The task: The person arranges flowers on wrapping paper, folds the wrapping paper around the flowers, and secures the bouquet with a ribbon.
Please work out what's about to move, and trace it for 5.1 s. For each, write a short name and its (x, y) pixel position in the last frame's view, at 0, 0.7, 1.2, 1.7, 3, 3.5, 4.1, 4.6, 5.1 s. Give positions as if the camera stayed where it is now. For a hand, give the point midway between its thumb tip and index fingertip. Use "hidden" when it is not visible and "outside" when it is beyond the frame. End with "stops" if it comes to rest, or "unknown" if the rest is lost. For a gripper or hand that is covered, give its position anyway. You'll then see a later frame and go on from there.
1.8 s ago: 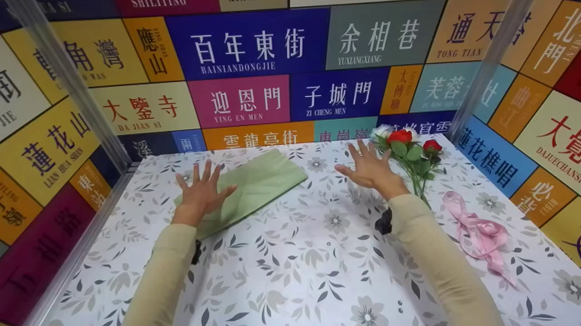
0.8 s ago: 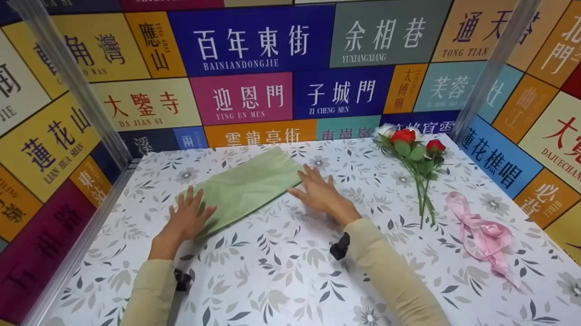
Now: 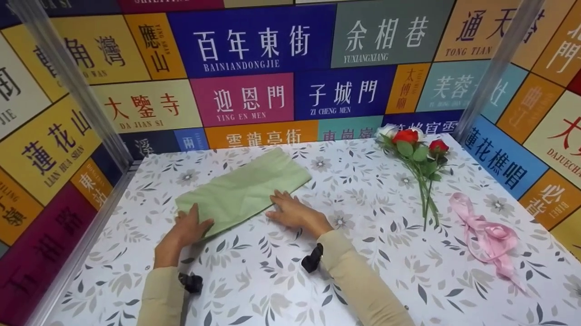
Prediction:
green and cream wrapping paper: (246, 189) (246, 191) (244, 194) (251, 187) (269, 184) (285, 194) (292, 207) (297, 209) (295, 211)
left hand: (209, 207) (201, 201) (189, 197) (204, 183) (293, 203) (311, 233) (273, 220) (267, 222) (263, 222)
right hand: (274, 199) (277, 200) (276, 198) (280, 185) (314, 158) (327, 195) (332, 210) (340, 212) (339, 213)

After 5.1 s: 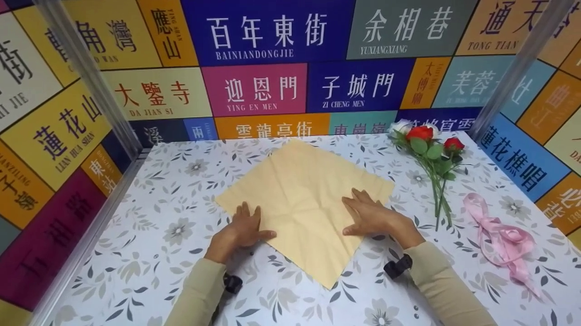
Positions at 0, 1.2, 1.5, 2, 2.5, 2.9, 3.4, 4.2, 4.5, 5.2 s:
green and cream wrapping paper: (305, 206) (306, 205) (308, 205) (312, 210) (315, 213) stops
large bright red rose: (431, 168) (431, 168) (431, 168) (431, 168) (431, 169) (431, 164) (425, 153) (368, 160) (349, 159) (310, 159)
left hand: (272, 215) (270, 220) (270, 220) (270, 228) (271, 224) (269, 219) stops
right hand: (349, 209) (381, 182) (412, 171) (443, 180) (447, 191) (447, 184) (436, 176) (379, 179) (360, 177) (322, 176)

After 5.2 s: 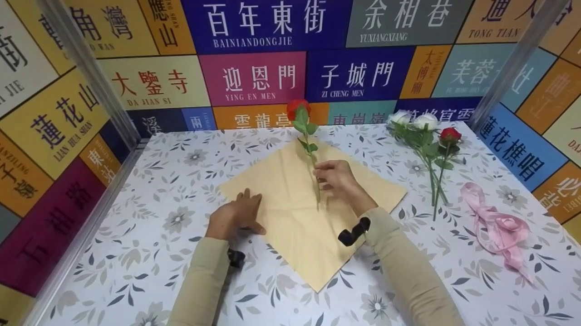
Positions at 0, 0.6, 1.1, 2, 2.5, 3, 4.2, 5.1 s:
large bright red rose: (309, 148) (290, 150) (288, 156) (282, 157) stops
right hand: (320, 165) (301, 167) (298, 174) (320, 162) (363, 155) (410, 160) (447, 179) (429, 174)

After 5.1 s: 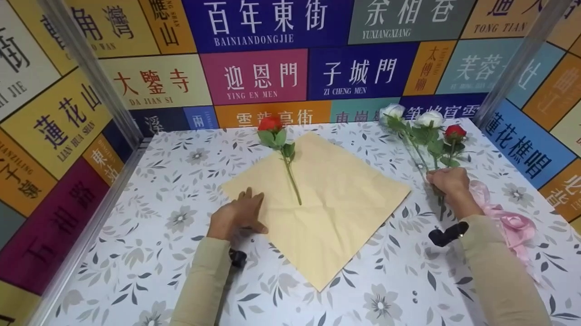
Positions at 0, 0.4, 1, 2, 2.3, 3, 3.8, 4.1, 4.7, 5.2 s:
bluish white rose: (415, 149) (399, 145) (372, 141) (322, 144) (311, 148) (300, 150) (303, 158) stops
right hand: (433, 172) (415, 170) (386, 169) (337, 168) (327, 172) (313, 173) (316, 174) (305, 176) (299, 180) (304, 176)

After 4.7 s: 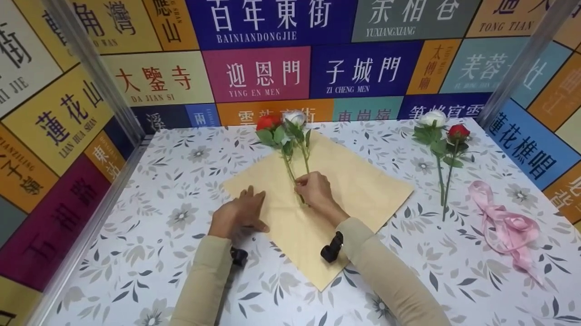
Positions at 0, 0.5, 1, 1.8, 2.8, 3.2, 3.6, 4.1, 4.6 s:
cream white rose: (438, 155) (438, 155) (438, 155) (438, 155) (438, 155) (438, 155) (438, 155) (437, 155) (422, 142)
small dark red rose: (451, 167) (451, 167) (451, 167) (451, 167) (451, 167) (451, 167) (451, 167) (451, 167) (432, 155)
right hand: (301, 179) (306, 175) (305, 177) (333, 168) (424, 163) (447, 174) (447, 179) (445, 173) (429, 161)

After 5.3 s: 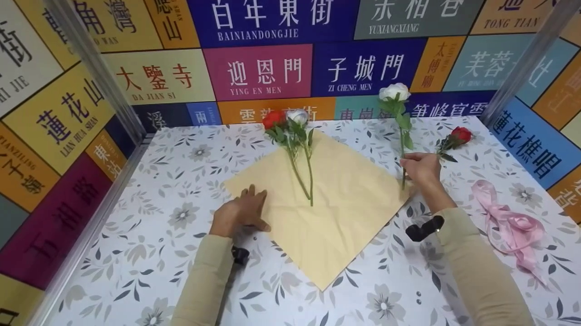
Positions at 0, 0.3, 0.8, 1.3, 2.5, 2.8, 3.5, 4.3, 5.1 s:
cream white rose: (401, 134) (386, 137) (359, 143) (336, 148) (313, 152) stops
right hand: (406, 153) (392, 155) (367, 159) (344, 164) (316, 167) (318, 167) (367, 154) (416, 157) (422, 170)

